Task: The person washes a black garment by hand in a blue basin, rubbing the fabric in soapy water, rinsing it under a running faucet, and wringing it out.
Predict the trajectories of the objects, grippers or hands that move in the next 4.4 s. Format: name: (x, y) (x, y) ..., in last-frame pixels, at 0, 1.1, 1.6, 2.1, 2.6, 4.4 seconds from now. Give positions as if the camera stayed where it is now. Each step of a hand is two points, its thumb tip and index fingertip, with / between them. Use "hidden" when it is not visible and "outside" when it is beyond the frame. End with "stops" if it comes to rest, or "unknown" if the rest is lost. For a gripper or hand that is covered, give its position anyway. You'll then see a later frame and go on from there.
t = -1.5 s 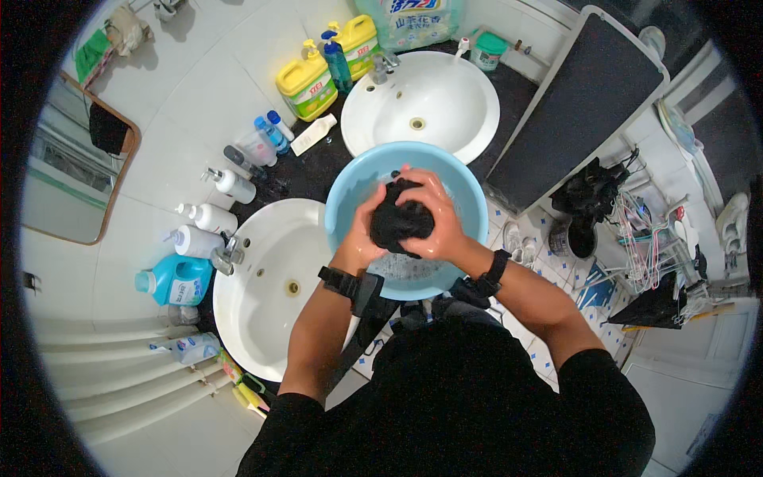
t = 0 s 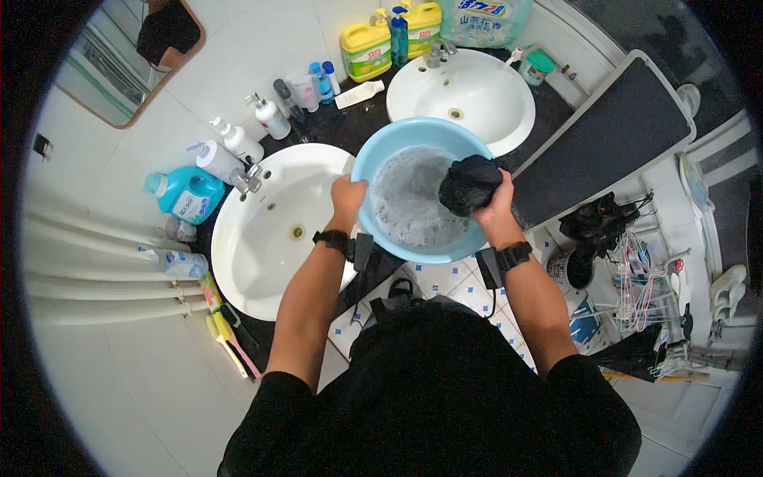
light blue plastic basin: (424, 190) (296, 256) (255, 267) (253, 260) (246, 254) (307, 228)
black garment: (470, 185) (396, 238) (336, 265) (332, 258) (323, 262) (288, 220)
left hand: (366, 183)/(364, 178) (240, 277)/(236, 271) (210, 268)/(207, 264) (206, 262)/(202, 260) (192, 238)/(200, 242) (262, 262)/(265, 265)
right hand: (500, 164)/(480, 157) (387, 206)/(378, 215) (323, 278)/(312, 269) (316, 265)/(311, 255) (308, 269)/(302, 262) (403, 203)/(406, 181)

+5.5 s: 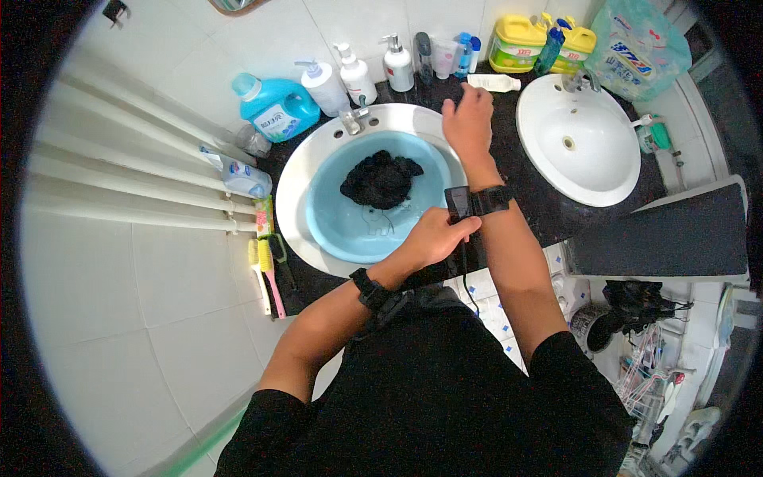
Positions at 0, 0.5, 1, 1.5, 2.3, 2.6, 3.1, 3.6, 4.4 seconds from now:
left hand: (479, 220)/(465, 235) (453, 203)/(445, 222) (332, 170)/(349, 170) (336, 183)/(352, 180) (389, 137)/(392, 142) (385, 139)/(395, 141) (378, 146)/(387, 150) (403, 138)/(415, 146) (383, 171)/(374, 169)
right hand: (450, 99)/(467, 83) (416, 80)/(426, 72) (410, 114)/(405, 117) (389, 81)/(370, 96) (386, 141)/(376, 140) (368, 144)/(366, 155) (368, 147)/(365, 156) (394, 136)/(387, 146) (394, 184)/(410, 165)

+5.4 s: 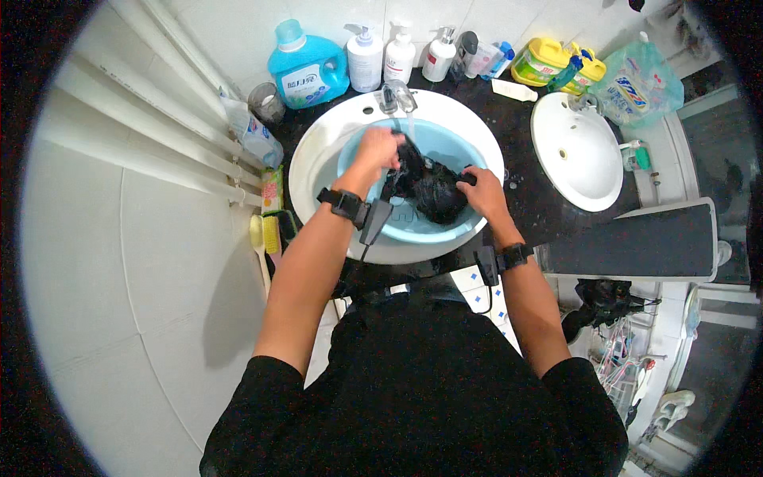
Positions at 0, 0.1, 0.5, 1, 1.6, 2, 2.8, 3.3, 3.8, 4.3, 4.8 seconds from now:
black garment: (429, 188) (426, 184) (466, 135) (448, 141) (450, 154) (457, 118) (410, 182) (407, 190) (405, 172) (387, 183) (385, 197)
left hand: (403, 134)/(402, 142) (407, 112)/(404, 120) (486, 7)/(484, 12) (443, 11)/(436, 12) (436, 170)/(434, 149) (376, 62)/(385, 55) (383, 148)/(390, 140) (418, 165)/(405, 167) (397, 170)/(388, 169) (341, 179)/(333, 173) (342, 172)/(339, 169)
right hand: (459, 181)/(464, 172) (454, 189)/(458, 176) (423, 132)/(429, 109) (454, 165)/(448, 145) (470, 118)/(470, 111) (561, 67)/(556, 47) (453, 173)/(454, 159) (412, 167)/(435, 171) (426, 184)/(424, 170) (378, 184)/(409, 165) (404, 196)/(406, 177)

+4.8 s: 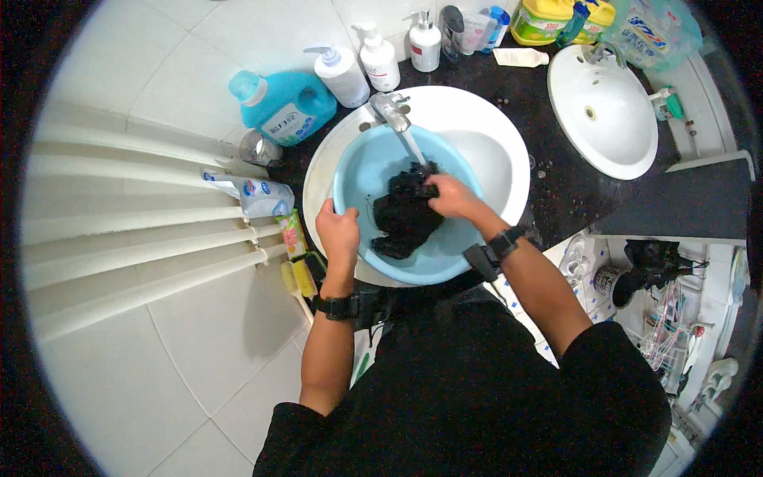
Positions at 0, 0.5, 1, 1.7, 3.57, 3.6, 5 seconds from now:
black garment: (407, 211) (418, 214) (411, 221) (413, 226) (440, 196) (438, 197) (431, 202)
left hand: (352, 208)/(348, 204) (358, 206)/(355, 203) (361, 200)/(357, 195) (361, 204)/(358, 205) (369, 210)/(366, 216) (370, 210)/(366, 216) (369, 204)/(366, 209)
right hand: (426, 206)/(425, 183) (420, 213)/(410, 177) (416, 223)/(409, 190) (409, 218)/(415, 189) (424, 187)/(431, 150) (417, 187)/(428, 144) (457, 206)/(449, 171)

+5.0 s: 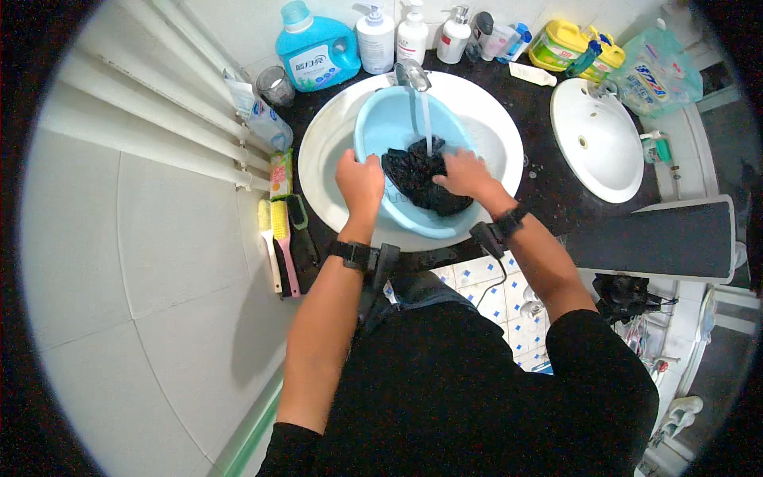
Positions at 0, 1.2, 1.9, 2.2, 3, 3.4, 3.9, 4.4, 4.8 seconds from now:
light blue plastic basin: (417, 162) (413, 162) (416, 162) (416, 161) (411, 163) (366, 151) (365, 145) (413, 163) (413, 163)
black garment: (424, 176) (433, 169) (423, 176) (426, 177) (400, 182) (367, 140) (375, 137) (421, 169) (422, 166)
left hand: (370, 153)/(365, 159) (366, 161)/(360, 170) (365, 161)/(361, 170) (367, 161)/(363, 170) (365, 165)/(361, 170) (373, 171)/(363, 183) (370, 177)/(363, 188) (368, 177)/(366, 182) (369, 177)/(366, 182)
right hand: (448, 187)/(447, 154) (414, 172)/(412, 147) (431, 171)/(435, 157) (412, 181)/(418, 147) (411, 148)/(412, 148) (374, 136)/(354, 147) (385, 123)/(363, 125) (455, 151)/(455, 143) (403, 137)/(410, 139)

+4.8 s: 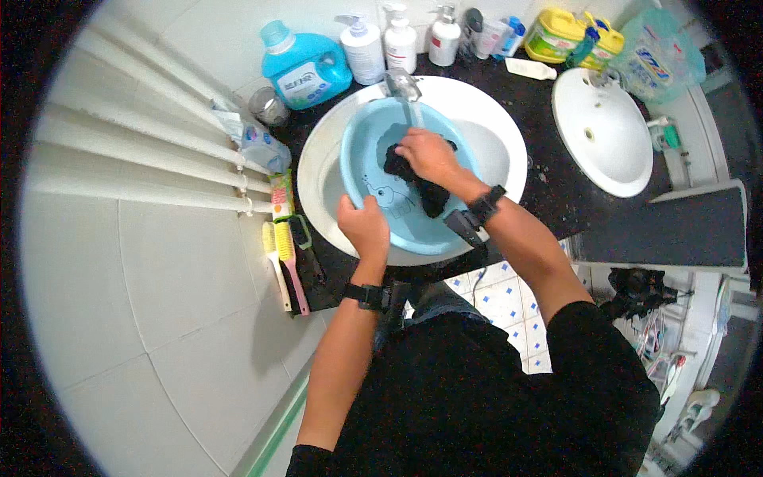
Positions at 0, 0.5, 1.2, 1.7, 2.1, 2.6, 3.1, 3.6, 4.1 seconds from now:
black garment: (421, 176) (413, 150) (417, 179) (413, 156) (423, 185) (417, 180) (432, 183) (429, 178) (433, 190)
left hand: (366, 193)/(364, 198) (364, 194)/(361, 201) (368, 194)/(364, 203) (365, 194)/(361, 203) (369, 187)/(355, 186) (360, 146)/(344, 124) (363, 142)/(354, 124) stops
right hand: (399, 149)/(406, 150) (441, 102)/(445, 98) (400, 133)/(404, 129) (445, 103)/(444, 102) (406, 196)/(405, 156) (423, 182)/(428, 157) (416, 193)/(411, 158) (414, 168)/(414, 147) (456, 224)/(444, 180)

